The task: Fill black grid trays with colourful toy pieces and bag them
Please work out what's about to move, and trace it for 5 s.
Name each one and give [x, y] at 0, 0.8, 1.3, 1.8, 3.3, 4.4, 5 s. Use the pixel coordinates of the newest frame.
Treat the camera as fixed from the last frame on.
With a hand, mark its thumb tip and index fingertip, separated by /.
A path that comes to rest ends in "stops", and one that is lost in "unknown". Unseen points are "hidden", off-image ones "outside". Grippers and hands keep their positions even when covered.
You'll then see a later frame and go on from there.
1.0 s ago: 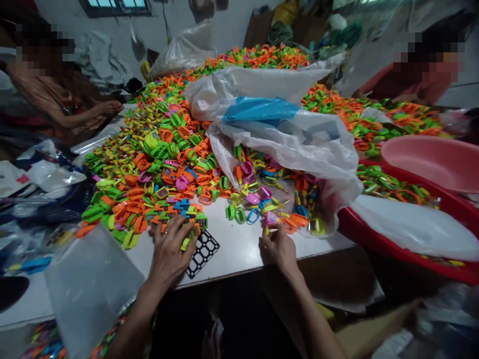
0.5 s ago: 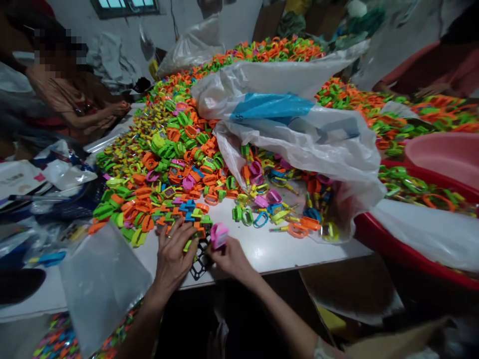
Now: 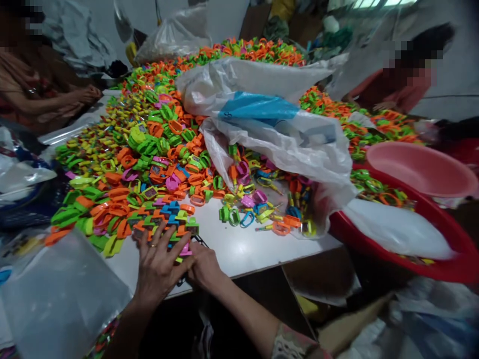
pink toy piece: [186, 250] [191, 239] stops
green toy piece: [234, 216] [220, 215] [191, 252] [201, 241] stops
blue toy piece: [247, 218] [247, 218] [247, 218] hidden [204, 228] stops
pink toy piece: [248, 200] [248, 200] [248, 200] [248, 200] [248, 200] [237, 232] [193, 278]
left hand: [190, 253]/[189, 237] [189, 245]/[192, 237] [197, 258]/[191, 238] [193, 256]/[192, 245] [209, 235]/[211, 221] [184, 235]/[183, 218] [187, 239]/[187, 222]
right hand: [189, 262]/[185, 256] [227, 216]/[224, 216] [198, 260]/[194, 254] [239, 230]/[230, 225] [203, 239]/[200, 232] [232, 247]/[235, 233] [192, 280]/[184, 276]

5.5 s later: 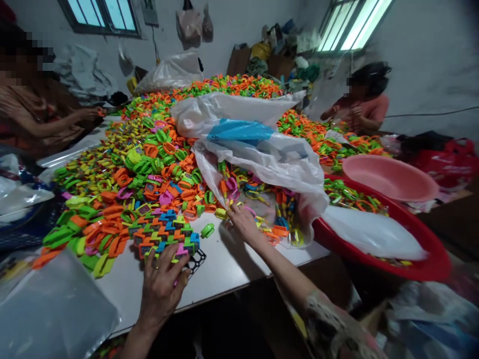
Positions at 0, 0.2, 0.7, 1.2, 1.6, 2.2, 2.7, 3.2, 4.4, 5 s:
pink toy piece: [180, 285] [178, 283] [173, 278] [173, 278] [173, 278] [173, 278] [173, 278] hidden hidden hidden
yellow toy piece: [246, 234] [241, 236] [229, 242] [209, 262] [179, 265] [180, 270] [180, 270] hidden hidden hidden
blue toy piece: [250, 226] [250, 226] [250, 226] [250, 226] [250, 226] [250, 226] [228, 245] [231, 240] [196, 256] [191, 262]
left hand: [185, 269]/[189, 258] [185, 270]/[190, 258] [182, 268]/[187, 254] [178, 261]/[183, 249] [187, 267]/[183, 248] [182, 268]/[185, 253] [182, 267]/[184, 254] [187, 258]/[190, 246] [199, 264]/[191, 250] [192, 261]/[193, 251]
right hand: [232, 222]/[226, 219] [228, 229]/[227, 229] [230, 252]/[234, 253] [190, 276]/[193, 272] [181, 280]/[178, 272] [230, 231]/[226, 229] [236, 259]/[233, 259] [233, 254]/[234, 240] [193, 273]/[188, 268] [199, 266]/[193, 261]

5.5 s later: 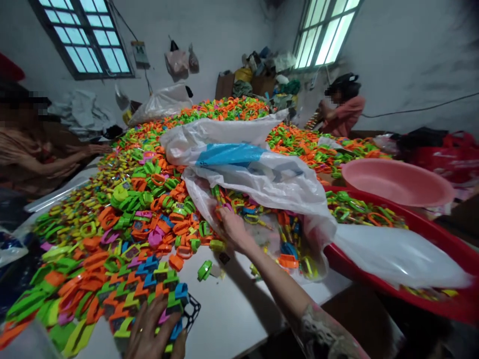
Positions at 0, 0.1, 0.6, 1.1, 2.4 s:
green toy piece: hidden hidden [216, 213] [212, 297] [193, 322]
right hand: [218, 220]/[215, 215] [224, 210]/[222, 206] [226, 227]/[226, 224] [224, 306]/[226, 304] [231, 246]/[231, 236]

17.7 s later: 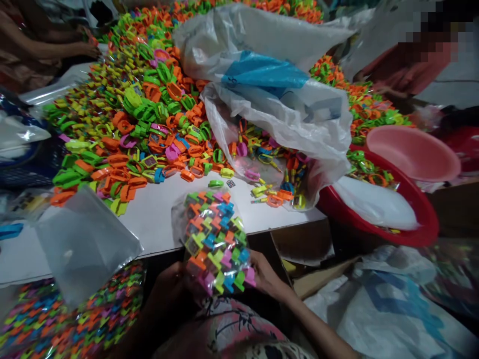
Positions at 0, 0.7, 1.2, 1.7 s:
black grid tray: [216, 244] [217, 183] hidden hidden
clear plastic bag: [213, 242] [216, 164] hidden hidden
left hand: [193, 274]/[191, 282] [148, 132]/[157, 142] unknown
right hand: [235, 269]/[239, 273] [279, 115]/[275, 139] [55, 201]/[40, 144] unknown

